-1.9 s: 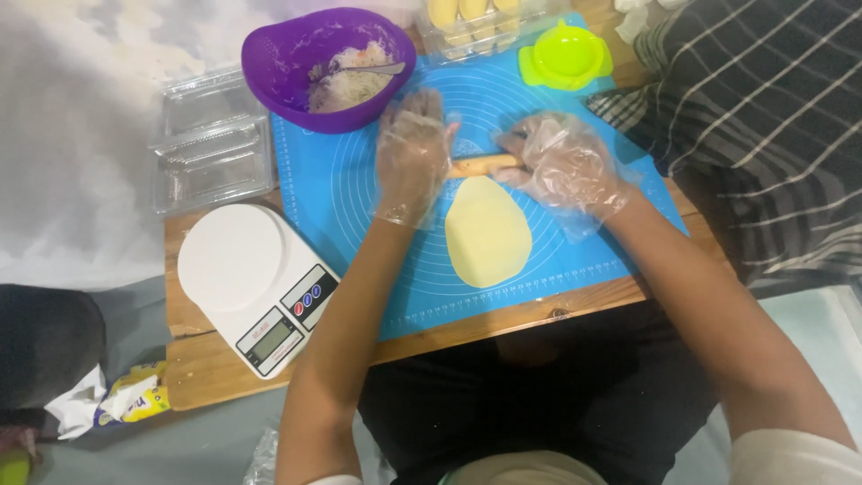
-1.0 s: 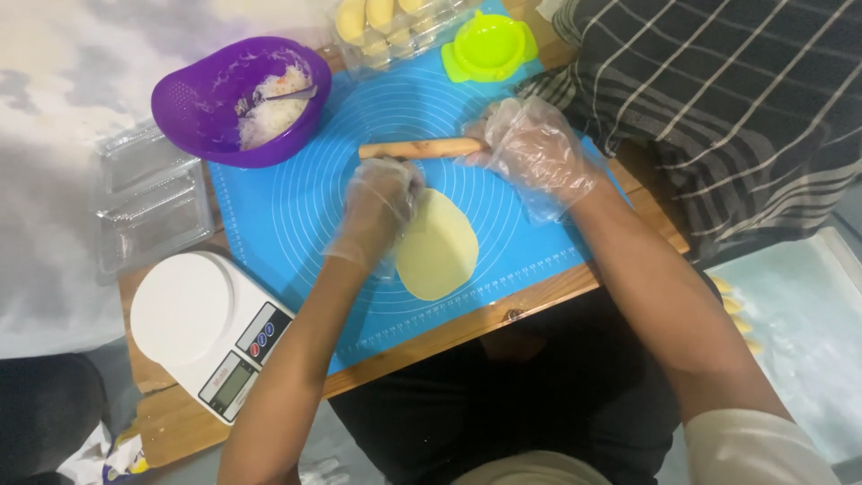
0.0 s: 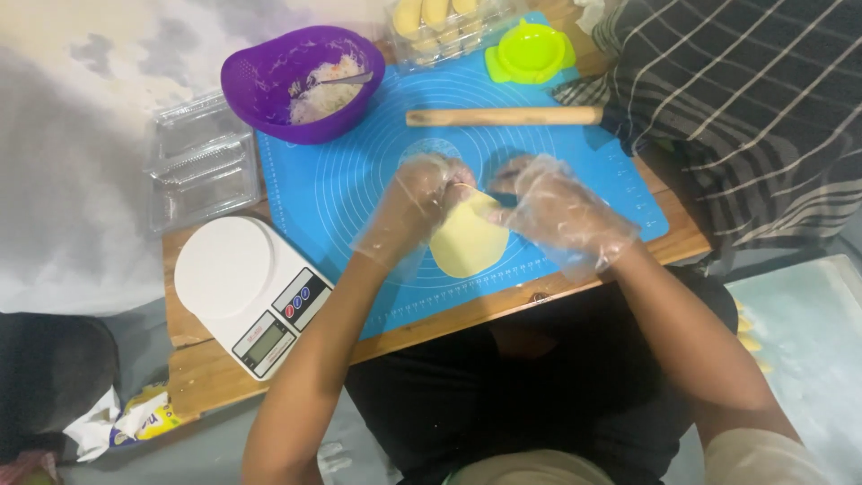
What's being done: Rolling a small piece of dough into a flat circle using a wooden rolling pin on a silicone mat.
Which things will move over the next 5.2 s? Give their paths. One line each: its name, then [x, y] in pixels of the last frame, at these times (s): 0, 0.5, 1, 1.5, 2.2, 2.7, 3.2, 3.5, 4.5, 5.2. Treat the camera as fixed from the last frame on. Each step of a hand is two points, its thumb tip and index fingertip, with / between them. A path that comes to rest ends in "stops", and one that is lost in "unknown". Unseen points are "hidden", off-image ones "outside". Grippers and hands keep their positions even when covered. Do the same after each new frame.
wooden rolling pin: [504, 117] [504, 117] [504, 117] [504, 117] [493, 127] [458, 216] [450, 185] [456, 174] [452, 196] [453, 223]
flat yellow dough piece: [470, 234] [459, 247] [459, 237] [452, 213] stops
left hand: [469, 185]/[473, 183] [438, 216]/[436, 210] [419, 224]/[422, 223] [406, 207]/[407, 196] [482, 286]/[478, 231] [428, 195]/[397, 157] [424, 136]/[386, 105] [425, 120]/[390, 99] [427, 167]/[392, 132] [422, 220]/[397, 186]
right hand: [486, 207]/[482, 191] [498, 254]/[489, 236] [486, 205]/[479, 204] [475, 180]/[471, 175] [511, 140]/[515, 123] [493, 209]/[483, 182] [467, 139]/[475, 92] [470, 118]/[478, 80] [514, 152]/[491, 115] [522, 207]/[499, 167]

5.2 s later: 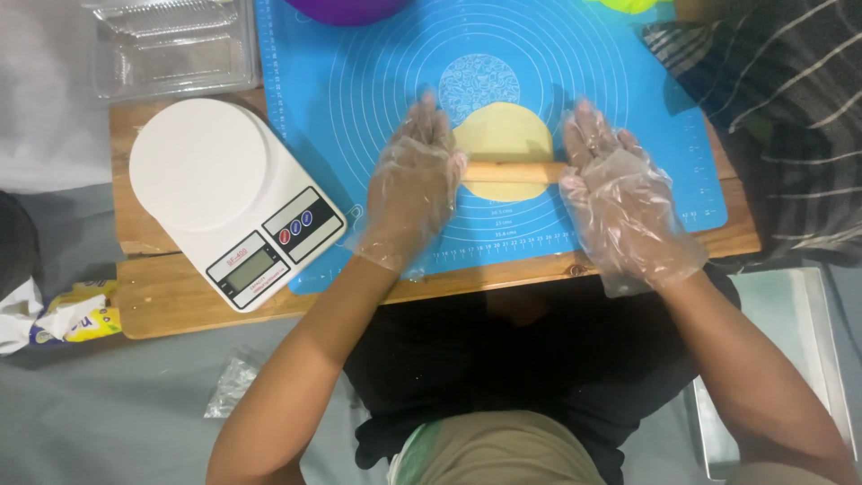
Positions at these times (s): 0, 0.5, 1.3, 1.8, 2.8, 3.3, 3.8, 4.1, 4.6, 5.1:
wooden rolling pin: [512, 172] [511, 199] [515, 160] [522, 170] [515, 177] [516, 230] [511, 171] [506, 170] [480, 183] [451, 198]
left hand: [466, 160]/[441, 110] [469, 200]/[442, 143] [484, 120]/[439, 69] [476, 168]/[450, 117] [484, 146]/[454, 84] [481, 233]/[451, 172] [470, 128]/[450, 76] [502, 61]/[466, 36] [493, 89]/[462, 23] [434, 121]/[409, 60]
right hand: [608, 171]/[591, 114] [563, 229]/[559, 160] [606, 147]/[598, 66] [599, 158]/[623, 148] [601, 153]/[600, 101] [578, 253]/[584, 187] [562, 193]/[561, 174] [540, 200]/[545, 177] [512, 244]/[522, 183] [445, 300]/[471, 229]

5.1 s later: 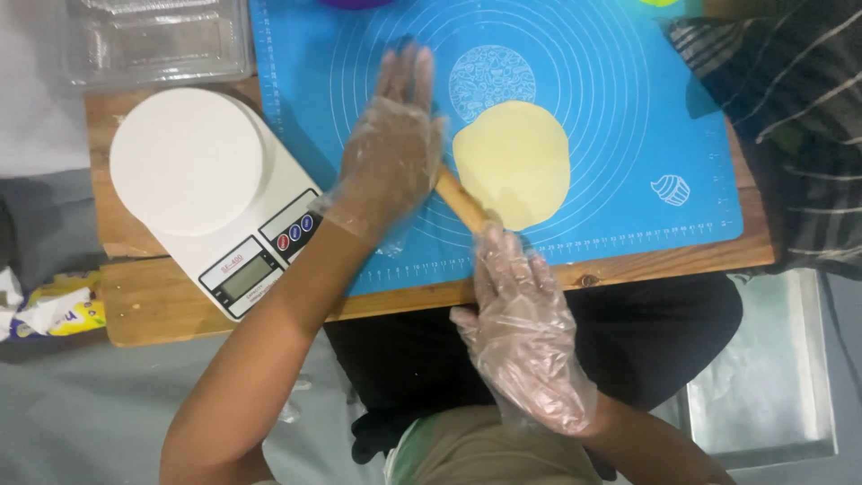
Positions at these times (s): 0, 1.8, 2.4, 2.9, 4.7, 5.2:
wooden rolling pin: [461, 202] [526, 109] [529, 127] [537, 87] [536, 122] [543, 172]
left hand: [443, 116]/[417, 48] [515, 65]/outside [510, 104]/[485, 40] [518, 25]/outside [500, 81]/[465, 23] [503, 205]/[484, 137]
right hand: [452, 307]/[480, 234] [573, 107]/[581, 42] [571, 153]/[581, 81] [589, 72]/[598, 16] [635, 110]/[638, 51] [601, 196]/[601, 159]

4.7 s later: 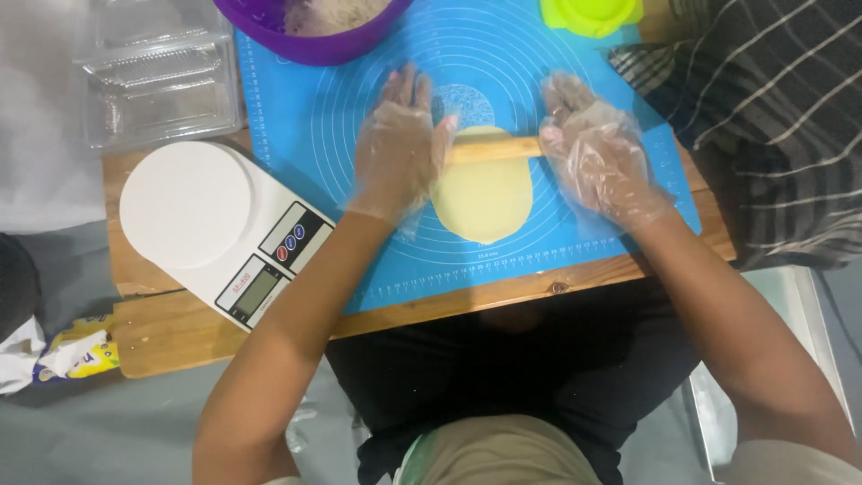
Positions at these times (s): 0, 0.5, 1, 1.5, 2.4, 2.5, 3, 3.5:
wooden rolling pin: [493, 150] [499, 193] [492, 228] [488, 198] [480, 263] [491, 271] [646, 150] [641, 139]
left hand: [458, 116]/[424, 70] [468, 225]/[447, 166] [467, 274]/[452, 215] [469, 135]/[433, 76] [447, 261]/[423, 202] [444, 256]/[419, 199] [462, 152]/[443, 155] [462, 135]/[451, 143]
right hand: [574, 133]/[569, 83] [547, 211]/[547, 178] [553, 249]/[548, 200] [544, 190]/[541, 136] [545, 292]/[530, 260] [557, 291]/[539, 261] [696, 216]/[695, 185] [690, 187]/[693, 155]

